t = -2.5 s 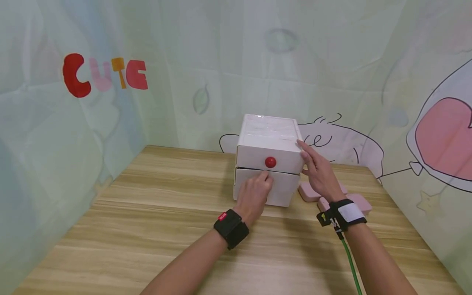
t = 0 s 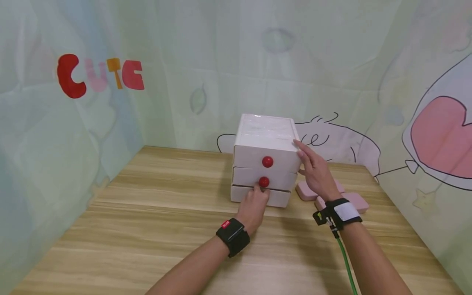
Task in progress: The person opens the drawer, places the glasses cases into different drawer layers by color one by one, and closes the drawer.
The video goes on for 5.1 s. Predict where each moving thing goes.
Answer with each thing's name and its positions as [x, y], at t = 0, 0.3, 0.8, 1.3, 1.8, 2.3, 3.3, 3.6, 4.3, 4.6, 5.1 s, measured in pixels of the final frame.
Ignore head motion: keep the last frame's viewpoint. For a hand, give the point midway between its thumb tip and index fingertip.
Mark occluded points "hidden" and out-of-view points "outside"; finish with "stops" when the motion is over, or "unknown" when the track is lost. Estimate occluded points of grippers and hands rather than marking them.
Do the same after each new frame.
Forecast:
white drawer: [261, 196] [261, 197] [260, 199] [260, 201] [260, 202] [261, 205] [260, 206] [262, 207] [261, 210] stops
left hand: [253, 196] [253, 198] [253, 200] [253, 205] [253, 207] [254, 214] [253, 215] [256, 216] [255, 224] [254, 228] [253, 234]

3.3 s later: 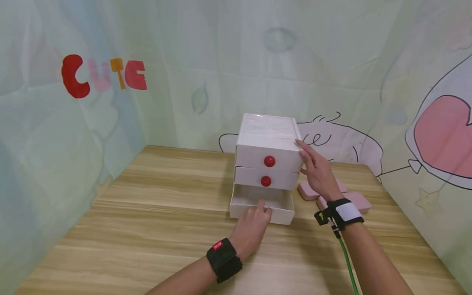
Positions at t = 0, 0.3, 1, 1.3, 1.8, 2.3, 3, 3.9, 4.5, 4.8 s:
white drawer: [262, 206] [263, 206] [263, 210] [263, 211] [263, 213] [263, 215] stops
pink glasses case: [350, 201] [350, 201] [350, 201] [350, 201] [350, 201] [350, 201] [350, 201] [350, 201] [336, 204] [337, 204]
left hand: [255, 214] [257, 215] [257, 224] [256, 227] [255, 233] [256, 238] stops

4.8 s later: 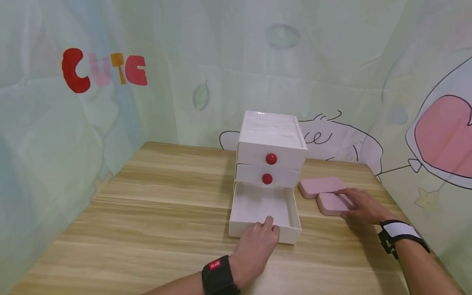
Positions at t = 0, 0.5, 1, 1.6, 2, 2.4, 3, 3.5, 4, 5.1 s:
pink glasses case: [342, 202] [343, 202] [341, 200] [332, 198] [322, 199] [304, 201] [287, 201] [274, 200] [266, 201] [262, 204]
right hand: [327, 203] [328, 203] [328, 200] [317, 200] [307, 201] [292, 203] [276, 203] [263, 202] [255, 202] [250, 206]

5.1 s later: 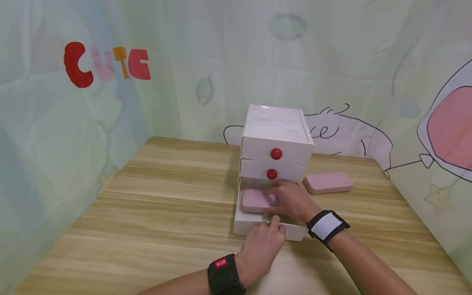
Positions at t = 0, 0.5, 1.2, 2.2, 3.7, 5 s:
pink glasses case: [266, 201] [267, 200] [267, 194] stops
right hand: [254, 203] [257, 202] [260, 198] [260, 193] [309, 185] [311, 182]

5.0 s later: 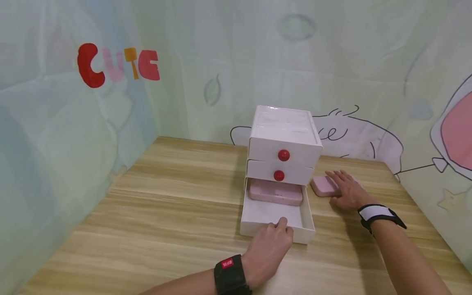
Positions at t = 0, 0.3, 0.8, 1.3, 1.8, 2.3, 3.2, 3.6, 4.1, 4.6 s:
pink glasses case: [333, 185] [332, 185] [334, 186] [335, 189] [335, 191] [335, 193] [321, 200] [301, 204] [287, 203] [275, 203]
right hand: [318, 185] [318, 185] [317, 185] [319, 187] [320, 191] [322, 192] [305, 201] [288, 204] [274, 203] [261, 203]

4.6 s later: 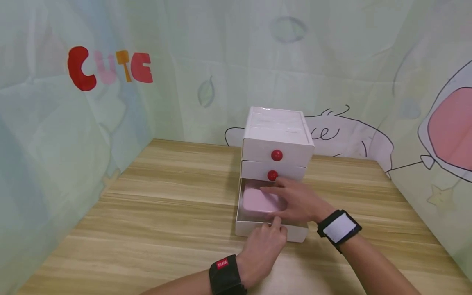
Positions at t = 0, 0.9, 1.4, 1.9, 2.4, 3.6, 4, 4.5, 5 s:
white drawer: [271, 219] [271, 219] [271, 219] [271, 219] [271, 219] [271, 215] [271, 213] [271, 209] [271, 207]
left hand: [266, 236] [267, 234] [267, 234] [266, 235] [265, 236] [264, 229] [264, 224] [263, 217] [263, 215]
right hand: [256, 203] [256, 207] [257, 207] [285, 168] [294, 136] unknown

